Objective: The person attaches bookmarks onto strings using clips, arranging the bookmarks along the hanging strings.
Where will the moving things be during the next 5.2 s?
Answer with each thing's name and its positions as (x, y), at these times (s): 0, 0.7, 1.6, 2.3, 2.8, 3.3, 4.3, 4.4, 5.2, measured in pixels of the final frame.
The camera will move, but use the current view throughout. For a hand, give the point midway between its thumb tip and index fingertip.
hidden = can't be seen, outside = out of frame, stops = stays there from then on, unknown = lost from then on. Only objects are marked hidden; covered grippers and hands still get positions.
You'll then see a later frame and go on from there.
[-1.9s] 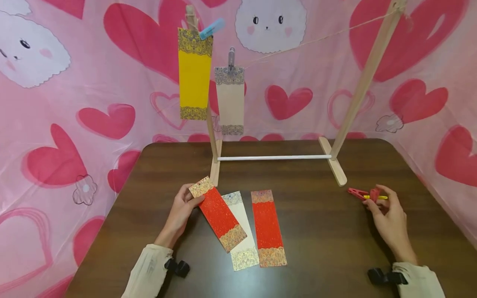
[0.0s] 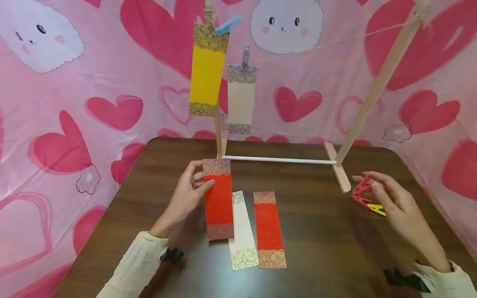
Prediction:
red bookmark with gold ends: (218, 200) (222, 193) (240, 161) (268, 125) (273, 120) (265, 127) (274, 125) (275, 123) (275, 111)
red clothespin: (362, 185) (357, 165) (333, 126) (313, 69) (284, 51) (279, 75) (278, 80) (279, 80) (279, 69)
left hand: (210, 174) (217, 168) (236, 134) (264, 98) (268, 92) (263, 101) (272, 99) (272, 101) (240, 147)
right hand: (369, 181) (363, 159) (337, 121) (314, 54) (282, 31) (278, 58) (277, 66) (278, 65) (319, 122)

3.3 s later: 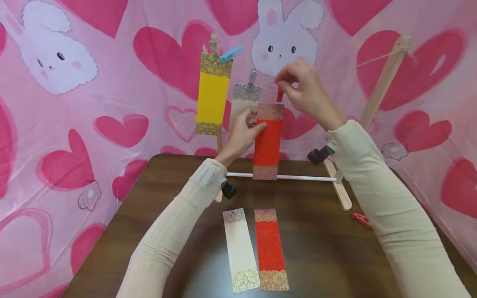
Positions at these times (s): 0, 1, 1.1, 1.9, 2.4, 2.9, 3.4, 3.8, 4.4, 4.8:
red bookmark with gold ends: (268, 142) (276, 141) (277, 138) (277, 127) stops
left hand: (265, 118) (274, 116) (274, 117) (245, 162) (231, 184) (223, 203) (220, 213) (229, 218) (233, 218) (231, 221)
right hand: (278, 79) (278, 87) (278, 86) (319, 138) (332, 176) (343, 198) (366, 209) (376, 215) (385, 230) (383, 231)

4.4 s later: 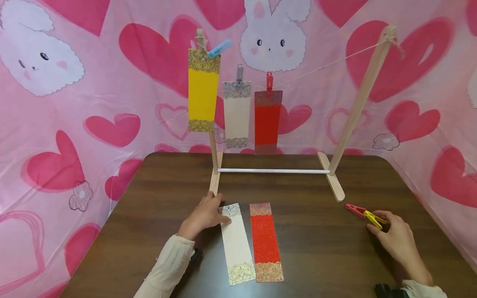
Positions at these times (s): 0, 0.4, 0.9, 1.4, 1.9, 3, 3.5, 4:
white bookmark with gold ends: (238, 243) (237, 243) (237, 245) (237, 236) (230, 230) (240, 205) (256, 210) (266, 195)
yellow clothespin: (374, 219) (372, 217) (373, 218) (372, 216) (376, 220) (380, 214) (376, 208) (377, 190)
left hand: (227, 213) (225, 217) (221, 220) (222, 206) (223, 196) (233, 185) (253, 204) (263, 189)
right hand: (375, 221) (374, 221) (374, 220) (380, 219) (381, 224) (390, 214) (382, 209) (387, 193)

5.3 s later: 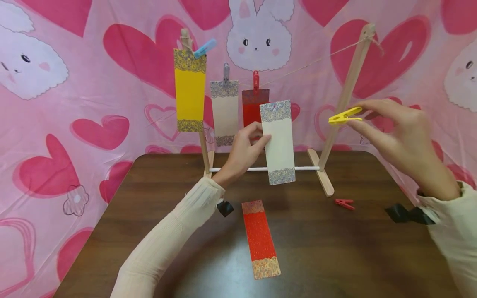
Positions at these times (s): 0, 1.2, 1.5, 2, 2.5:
white bookmark with gold ends: (279, 143) (293, 126) (289, 126) (290, 136) (286, 137)
yellow clothespin: (345, 116) (307, 58) (306, 61) (305, 83) (301, 94)
left hand: (272, 135) (287, 115) (283, 115) (285, 124) (283, 127)
right hand: (356, 118) (310, 59) (310, 57) (307, 80) (301, 89)

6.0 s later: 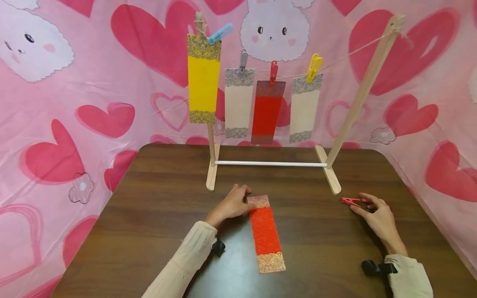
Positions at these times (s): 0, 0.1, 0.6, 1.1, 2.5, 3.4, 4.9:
red bookmark with gold ends: (265, 233) (265, 233) (268, 236) (273, 238) (269, 225) (268, 205) (288, 188)
red clothespin: (352, 202) (352, 202) (353, 201) (354, 201) (355, 201) (364, 196) (407, 154)
left hand: (254, 201) (254, 202) (255, 211) (257, 212) (264, 191) (266, 181) (287, 176)
right hand: (359, 202) (358, 203) (359, 205) (359, 204) (360, 203) (370, 201) (412, 155)

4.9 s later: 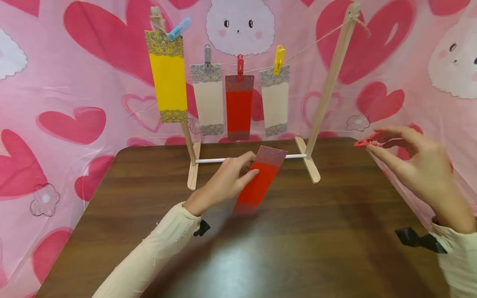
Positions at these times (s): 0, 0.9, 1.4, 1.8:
red bookmark with gold ends: (259, 182) (296, 140) (308, 97) (313, 104)
red clothespin: (368, 141) (355, 85) (353, 36) (337, 24)
left hand: (260, 170) (289, 125) (301, 83) (307, 86)
right hand: (376, 142) (367, 85) (363, 28) (343, 17)

